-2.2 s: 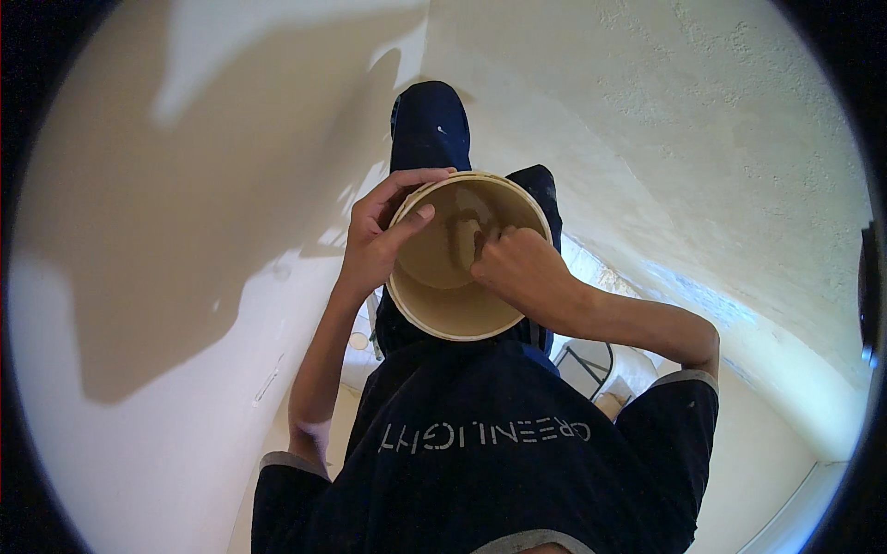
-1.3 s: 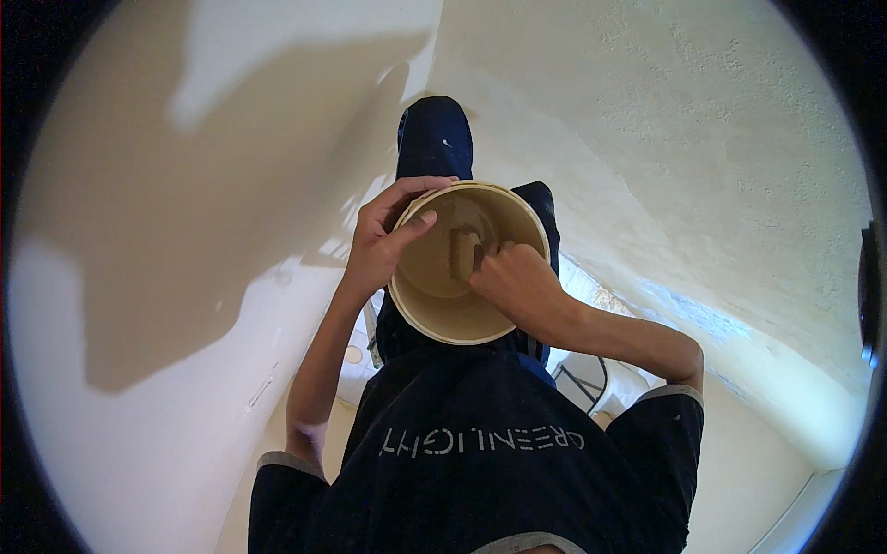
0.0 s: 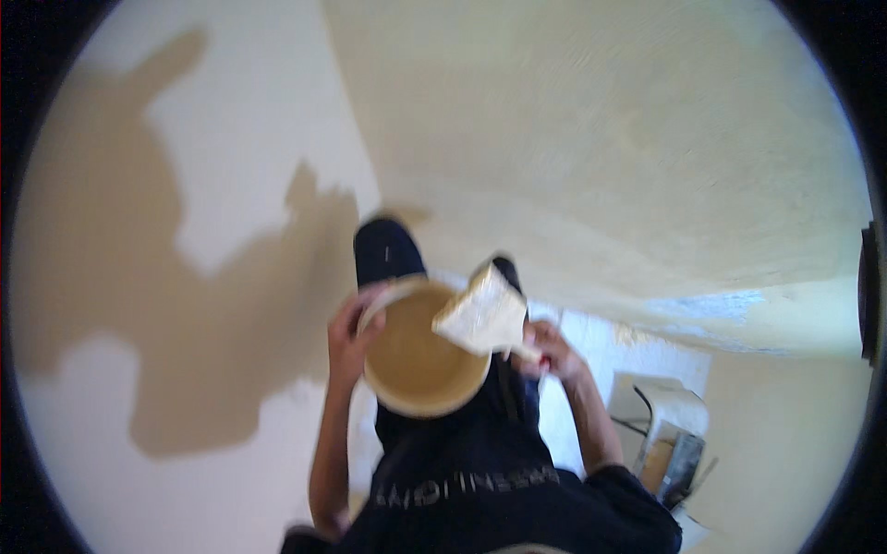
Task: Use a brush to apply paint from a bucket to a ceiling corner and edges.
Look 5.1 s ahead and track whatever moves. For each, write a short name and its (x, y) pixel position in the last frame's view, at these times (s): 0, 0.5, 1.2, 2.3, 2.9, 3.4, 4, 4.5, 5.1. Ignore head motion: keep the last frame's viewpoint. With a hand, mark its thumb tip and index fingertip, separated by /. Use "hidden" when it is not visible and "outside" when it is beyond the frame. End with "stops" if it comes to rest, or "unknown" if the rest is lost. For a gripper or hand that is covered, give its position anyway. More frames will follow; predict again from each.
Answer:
cream plastic paint bucket: (424, 346) (408, 354) (426, 343) (416, 348) (407, 357) stops
wide paint-covered brush: (495, 321) (506, 126) (517, 14) (493, 95) (483, 134) (480, 122) (485, 116) (497, 171) (551, 198)
left hand: (384, 315)/(381, 288) (366, 326)/(364, 299) (385, 325)/(385, 302) (376, 328)/(371, 300) (366, 331)/(364, 301) (366, 328)/(365, 298) (362, 330)/(361, 301) stops
right hand: (528, 332)/(509, 351) (504, 165)/(504, 163) (505, 43)/(502, 43) (498, 101)/(482, 111) (481, 146)/(476, 157) (477, 134)/(471, 149) (486, 137)/(472, 159) (497, 180)/(486, 200) (555, 204)/(543, 227)

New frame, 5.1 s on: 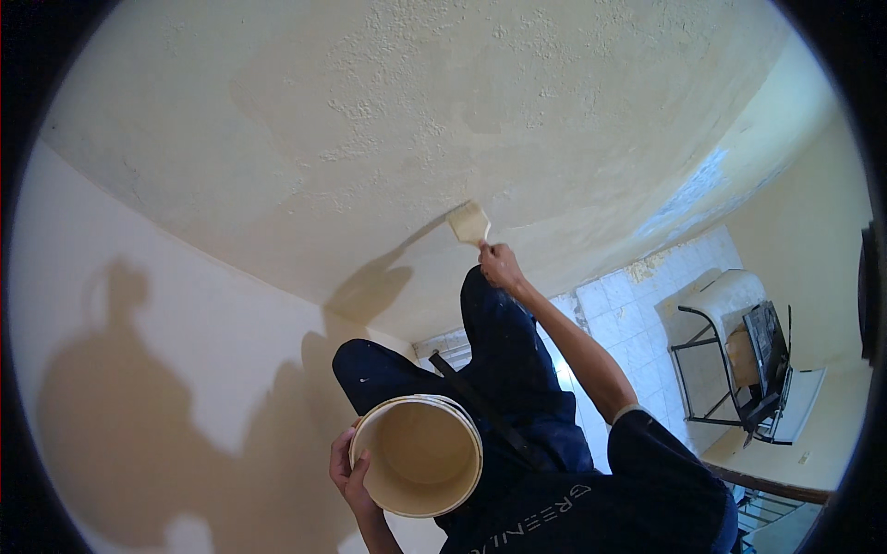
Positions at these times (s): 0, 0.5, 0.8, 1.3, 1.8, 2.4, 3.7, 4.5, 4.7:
wide paint-covered brush: (471, 227) (458, 93) (455, 195) (459, 186) (454, 172) (447, 199) (415, 209) (409, 311) (377, 287)
right hand: (477, 231)/(482, 258) (471, 140)/(465, 179) (459, 211)/(458, 237) (460, 216)/(469, 227) (457, 210)/(466, 220) (454, 217)/(456, 240) (421, 216)/(428, 238) (415, 313)/(422, 325) (381, 293)/(389, 306)

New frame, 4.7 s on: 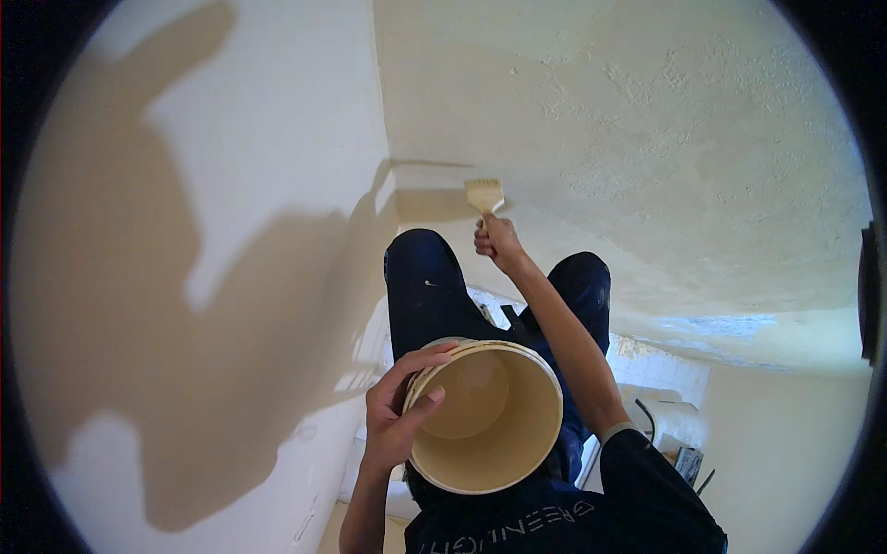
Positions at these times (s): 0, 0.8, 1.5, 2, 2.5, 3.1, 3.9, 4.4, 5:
cream plastic paint bucket: (482, 415) (463, 420) (491, 422) (485, 421) (479, 423) (481, 422) (491, 416) (490, 415) (496, 411)
wide paint-covered brush: (485, 199) (541, 95) (514, 410) (484, 401) (482, 400) (479, 403) (490, 392) (507, 406) (548, 386)
left hand: (444, 394)/(444, 357) (433, 391)/(440, 364) (463, 381)/(466, 353) (451, 382)/(453, 355) (448, 384)/(451, 357) (450, 384)/(452, 356) (460, 376)/(460, 350) stops
right hand: (484, 208)/(482, 225) (562, 134)/(526, 157) (568, 426)/(555, 406) (542, 413)/(529, 401) (534, 417)/(523, 406) (537, 418)/(517, 399) (544, 405)/(529, 389) (554, 414)/(551, 398) (595, 391)/(588, 411)

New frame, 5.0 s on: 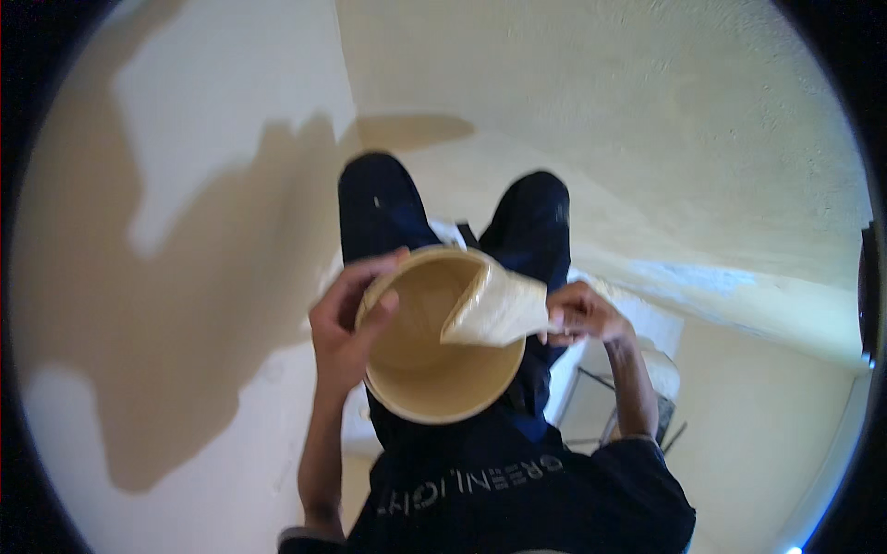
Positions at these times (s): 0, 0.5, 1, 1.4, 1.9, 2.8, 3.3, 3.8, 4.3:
cream plastic paint bucket: (441, 334) (445, 335) (431, 331) (414, 321) (411, 324) (428, 344) (422, 338) (421, 327) (427, 318)
wide paint-covered brush: (504, 310) (534, 199) (431, 7) outside outside (395, 80) (414, 64) (385, 22) (364, 79)
left hand: (395, 298)/(393, 266) (400, 298)/(400, 268) (381, 302)/(380, 270) (363, 296)/(361, 266) (360, 298)/(356, 269) (378, 321)/(373, 286) (377, 317)/(375, 282) (386, 313)/(382, 281) (386, 306)/(382, 275)
right hand: (557, 318)/(551, 342) (567, 221)/(536, 249) (424, 31)/(420, 39) outside outside (385, 95)/(386, 113) (407, 76)/(404, 97) (376, 43)/(376, 64) (355, 90)/(350, 109)

